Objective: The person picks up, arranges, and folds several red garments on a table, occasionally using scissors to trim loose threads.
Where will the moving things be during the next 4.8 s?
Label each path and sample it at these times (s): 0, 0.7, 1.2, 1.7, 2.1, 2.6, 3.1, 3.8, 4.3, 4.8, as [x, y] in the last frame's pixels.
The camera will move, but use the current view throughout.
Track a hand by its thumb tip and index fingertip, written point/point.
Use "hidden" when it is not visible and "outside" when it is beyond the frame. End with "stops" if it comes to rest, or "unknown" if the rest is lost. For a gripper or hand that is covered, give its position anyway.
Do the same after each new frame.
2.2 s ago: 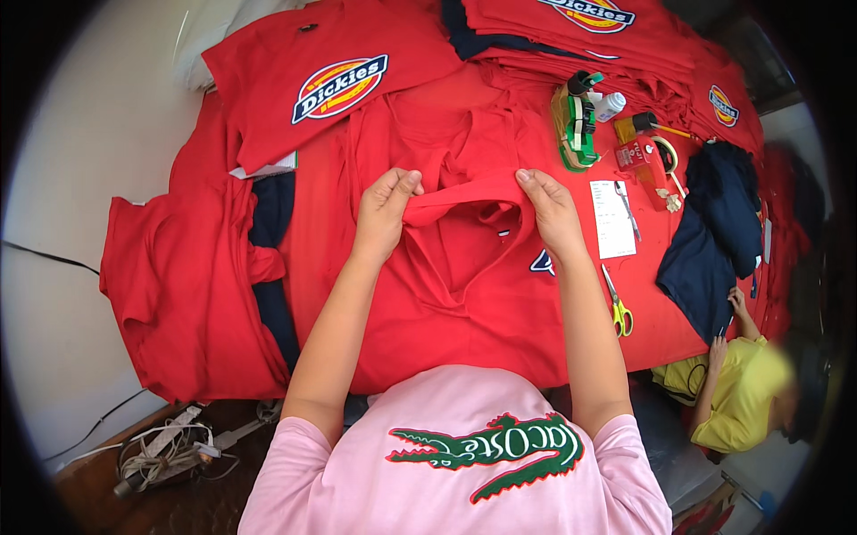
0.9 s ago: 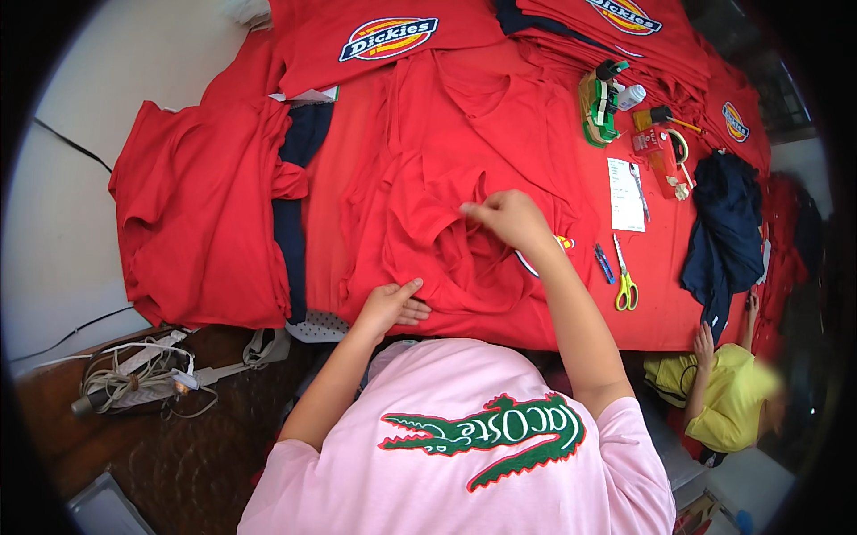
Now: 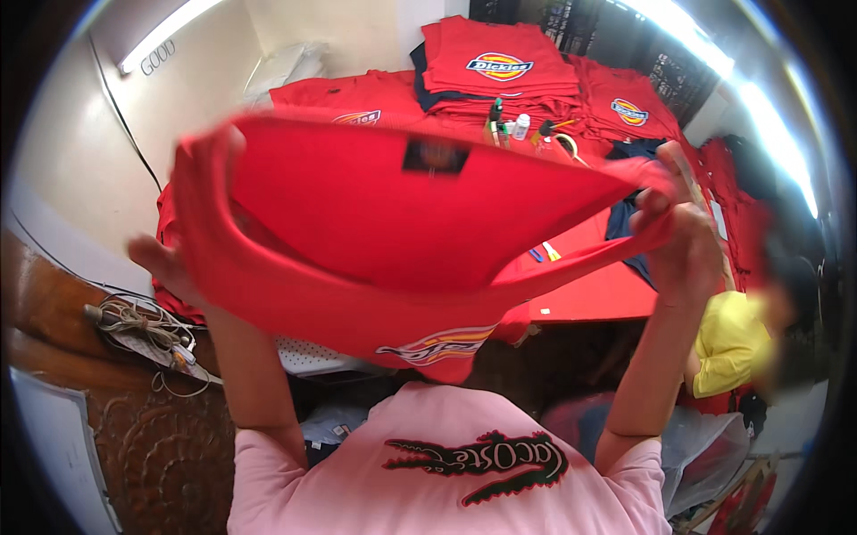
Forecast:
red Dickies tank top: [422, 267] [489, 398] [480, 380] [437, 251] [423, 218] [422, 237] [424, 237] [424, 267] [426, 262] [423, 238]
left hand: [126, 214]/[192, 153] [254, 294]/[389, 329] [252, 317]/[357, 341] [191, 235]/[275, 216] [297, 139]/[353, 144] [319, 172]/[361, 178] [323, 170]/[360, 178] [350, 281]/[345, 266] [356, 271]/[352, 262] [329, 170]/[387, 186]
right hand: [689, 204]/[665, 153] [643, 372]/[599, 355] [615, 343]/[601, 343] [609, 230]/[606, 212] [536, 150]/[522, 149] [510, 185]/[509, 179] [514, 181]/[507, 179] [510, 271]/[512, 252] [506, 268]/[511, 266] [476, 190]/[446, 211]

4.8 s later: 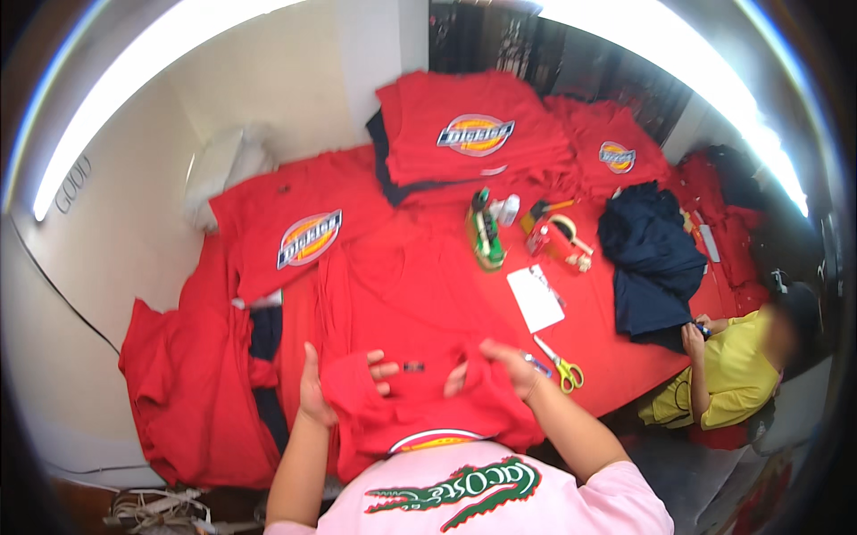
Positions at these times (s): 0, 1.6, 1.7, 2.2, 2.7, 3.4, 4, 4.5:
red Dickies tank top: [428, 415] outside outside [432, 427] [391, 381] [382, 380] [375, 390] [388, 380]
left hand: [299, 340]/[373, 350] outside outside [208, 304]/[307, 299] [224, 276]/[314, 268] [418, 410]/[431, 356] [430, 420]/[443, 354] [434, 412]/[452, 356]
right hand: [480, 343]/[448, 372] [649, 497]/[614, 505] [654, 479]/[614, 490] [594, 241]/[515, 266] [544, 201]/[471, 238] [470, 385]/[416, 346] [458, 420]/[420, 339] [458, 406]/[419, 331]

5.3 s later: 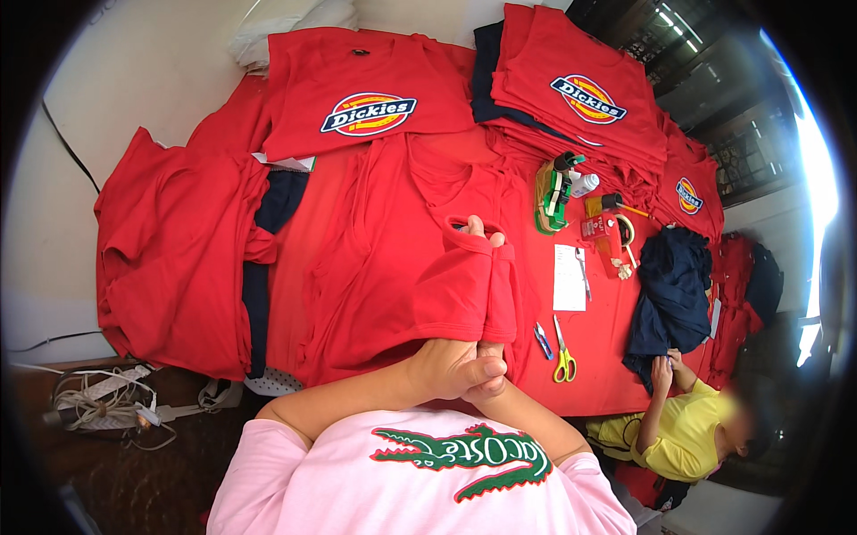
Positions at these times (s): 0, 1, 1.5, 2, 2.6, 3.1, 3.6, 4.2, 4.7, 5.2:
red Dickies tank top: [428, 301] [442, 290] [434, 293] [447, 295] [443, 299] [447, 314] [444, 315] [441, 314] [439, 312] [433, 309]
blue thread snips: [542, 341] [542, 341] [542, 347] [557, 276] [533, 265] [526, 297] [524, 296] [524, 294] [525, 289] [556, 308]
left hand: [477, 364]/[490, 319] [325, 140]/[392, 164] [343, 194]/[347, 193] [497, 215]/[509, 206] [495, 270]/[495, 261] [501, 288]/[503, 278] [497, 284]/[503, 277] [498, 271]/[500, 274] [496, 270]/[498, 271] [337, 257]/[338, 248]
right hand: [474, 375]/[456, 291] [547, 201]/[523, 203] [542, 358]/[549, 344] [559, 279]/[554, 275] [517, 265]/[524, 263] [515, 298]/[525, 291] [515, 297]/[524, 290] [512, 296]/[521, 287] [517, 288]/[522, 282] [550, 313]/[563, 300]

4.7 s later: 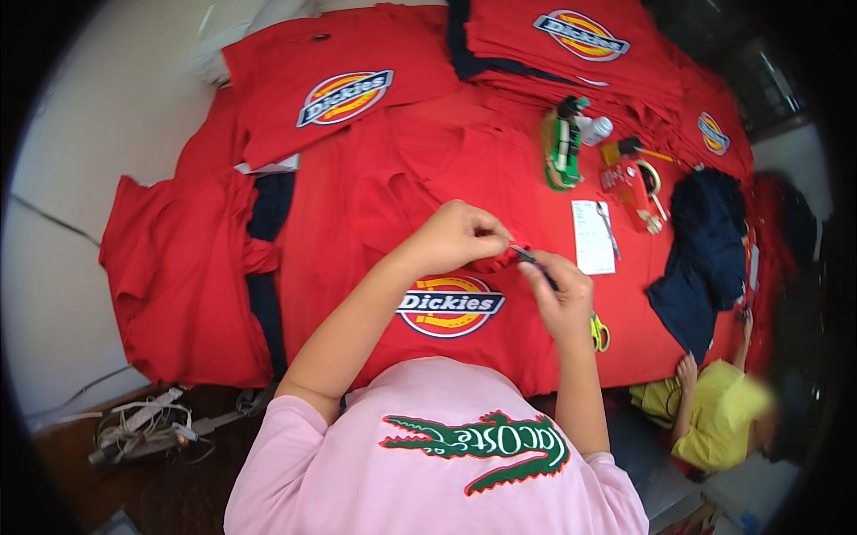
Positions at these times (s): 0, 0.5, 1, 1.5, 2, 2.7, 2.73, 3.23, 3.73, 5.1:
red Dickies tank top: [449, 294] [443, 292] [441, 298] [439, 305] [450, 343] outside outside [485, 518] [503, 273] [446, 470]
blue thread snips: [534, 265] [582, 272] [574, 283] stops
left hand: [500, 246]/[504, 245] [334, 253]/[334, 243] [380, 308]/[379, 290] [380, 348]/[393, 335] [318, 355]/[310, 338] [140, 495]/[120, 500] [145, 500]/[124, 507] [294, 509]/[280, 504] [119, 268]/[116, 241] unknown
right hand: [525, 264]/[531, 256] [576, 279]/[589, 263] [509, 288]/[519, 283] [505, 333]/[501, 326] [576, 326]/[582, 324] [759, 444]/[767, 454] [759, 450]/[764, 458] [658, 473]/[663, 465] [770, 298]/[778, 241] outside

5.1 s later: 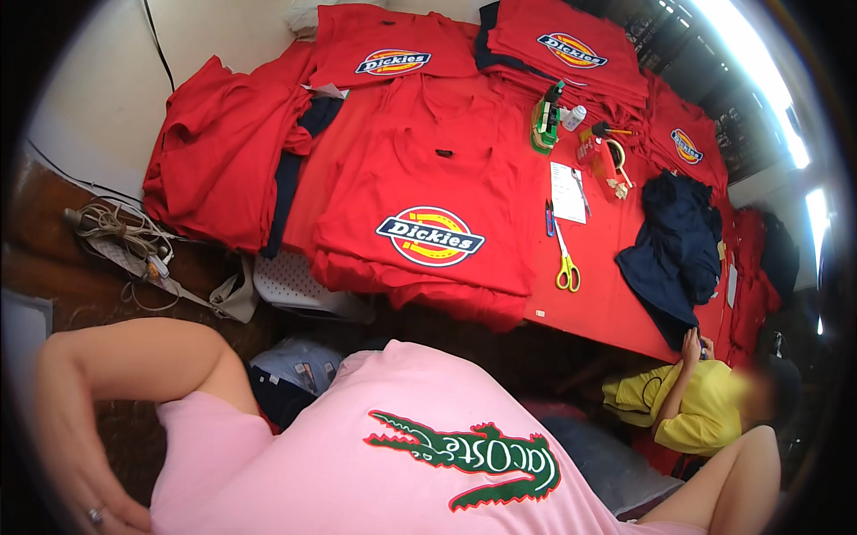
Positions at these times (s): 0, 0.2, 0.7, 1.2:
right hand: outside outside [678, 389]/[666, 382] [521, 289]/[530, 286]

